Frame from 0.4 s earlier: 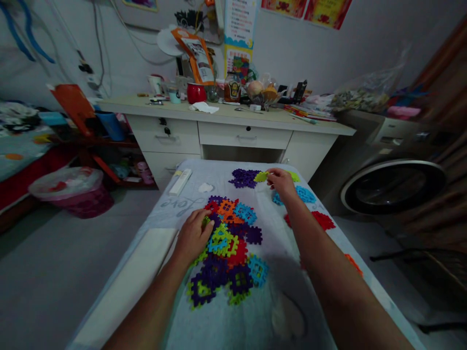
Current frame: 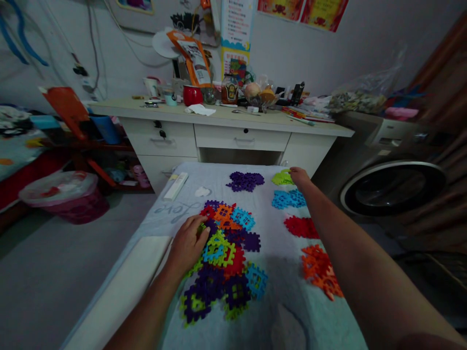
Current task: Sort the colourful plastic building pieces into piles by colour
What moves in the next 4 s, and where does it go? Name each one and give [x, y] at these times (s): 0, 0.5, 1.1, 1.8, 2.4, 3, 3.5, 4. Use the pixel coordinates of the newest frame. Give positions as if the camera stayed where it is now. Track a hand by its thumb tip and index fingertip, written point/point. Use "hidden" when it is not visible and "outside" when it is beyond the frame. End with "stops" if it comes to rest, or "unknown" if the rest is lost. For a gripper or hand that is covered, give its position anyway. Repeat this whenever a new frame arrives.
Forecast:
light blue plastic piece: [244, 220] [244, 220] [244, 220] [244, 220] [248, 224] [293, 193] hidden hidden
right hand: [291, 174]/[288, 170] [288, 177]/[285, 175] [284, 179]/[280, 175] [247, 204]/[241, 201] [254, 219]/[250, 220] [296, 193]/[291, 189] [299, 199]/[291, 191] [251, 209]/[247, 206]

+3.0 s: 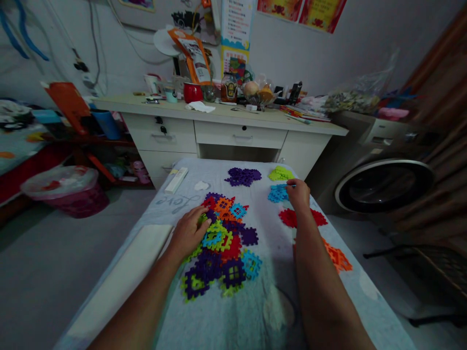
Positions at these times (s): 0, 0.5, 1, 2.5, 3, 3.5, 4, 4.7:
light blue plastic piece: [238, 210] [238, 210] [238, 210] [286, 191] hidden hidden hidden hidden
red plastic piece: [244, 207] [244, 207] [244, 207] [244, 207] [244, 207] [241, 211] [274, 205] [309, 219]
right hand: [290, 187]/[286, 184] [293, 193]/[286, 186] [248, 201]/[243, 199] [292, 193]/[288, 187] [258, 194]/[254, 192] [250, 214]/[247, 210] [283, 204]/[279, 207] [312, 215]/[309, 218]

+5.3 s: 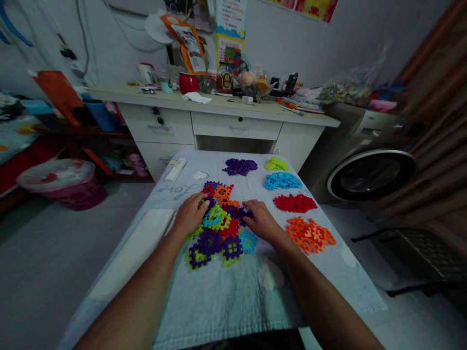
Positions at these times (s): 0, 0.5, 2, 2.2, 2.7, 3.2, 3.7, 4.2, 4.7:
purple plastic piece: [237, 212] [240, 209] [247, 172] hidden hidden hidden hidden hidden hidden
orange square piece: [223, 193] [223, 193] [223, 193] [223, 193] [223, 193] [226, 191] [227, 187] [218, 193] [272, 197]
right hand: [245, 218]/[242, 205] [246, 211]/[242, 212] [251, 176]/[249, 175] [248, 180]/[245, 180] [230, 190]/[228, 189] [231, 189]/[231, 186] [232, 187]/[232, 183] [223, 193]/[223, 191] [276, 196]/[276, 192]

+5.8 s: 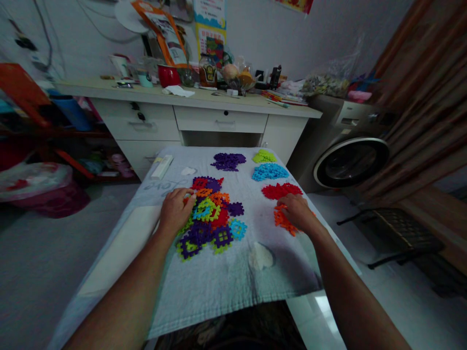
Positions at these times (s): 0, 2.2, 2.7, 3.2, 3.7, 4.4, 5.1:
purple square piece: [236, 209] [237, 166] hidden hidden hidden hidden hidden
purple plastic piece: [214, 184] [214, 184] [214, 184] [214, 184] [213, 183] [215, 180] [232, 160]
right hand: [284, 208]/[278, 207] [232, 162]/[234, 163] unknown

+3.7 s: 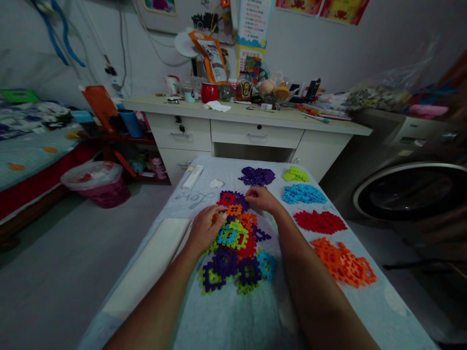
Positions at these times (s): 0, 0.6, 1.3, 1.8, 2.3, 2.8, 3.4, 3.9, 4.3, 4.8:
purple plastic piece: [242, 201] [245, 199] [261, 176] [262, 178] hidden hidden hidden hidden hidden hidden
purple plastic piece: hidden hidden [239, 198] [239, 198] [240, 198] [249, 178] [247, 176] [243, 178] [246, 178] hidden
right hand: [247, 200]/[247, 200] [252, 200]/[252, 194] [264, 171]/[267, 169] [266, 177]/[264, 173] [242, 193]/[241, 189] [253, 182]/[250, 179] [254, 171]/[248, 171] [247, 182]/[243, 180] [236, 199]/[231, 192] [230, 195]/[226, 192]

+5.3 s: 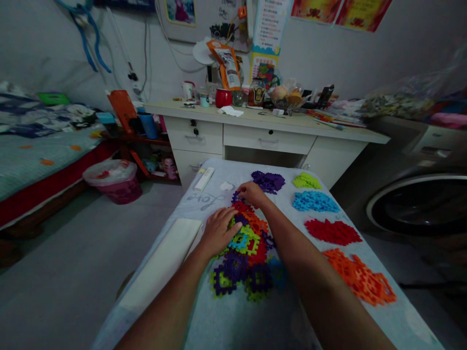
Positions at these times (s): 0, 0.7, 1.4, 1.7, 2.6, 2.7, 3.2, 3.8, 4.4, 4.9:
purple plastic piece: [237, 196] [268, 180] hidden hidden hidden hidden hidden hidden hidden hidden
red triangular piece: [258, 204] [258, 204] [258, 204] [256, 202] [342, 213] [345, 219] [356, 231] hidden hidden hidden
light blue square piece: [277, 272] [277, 272] [277, 272] [277, 272] [277, 272] [277, 272] [277, 272] [277, 272] [283, 263] [325, 199]
right hand: [241, 195]/[237, 193] [275, 177]/[271, 173] [265, 195]/[260, 191] [265, 208]/[260, 206] [339, 218]/[332, 218] [349, 221]/[340, 219] [352, 230]/[347, 227] [303, 248]/[298, 240] [288, 264]/[285, 257] [330, 196]/[327, 192]

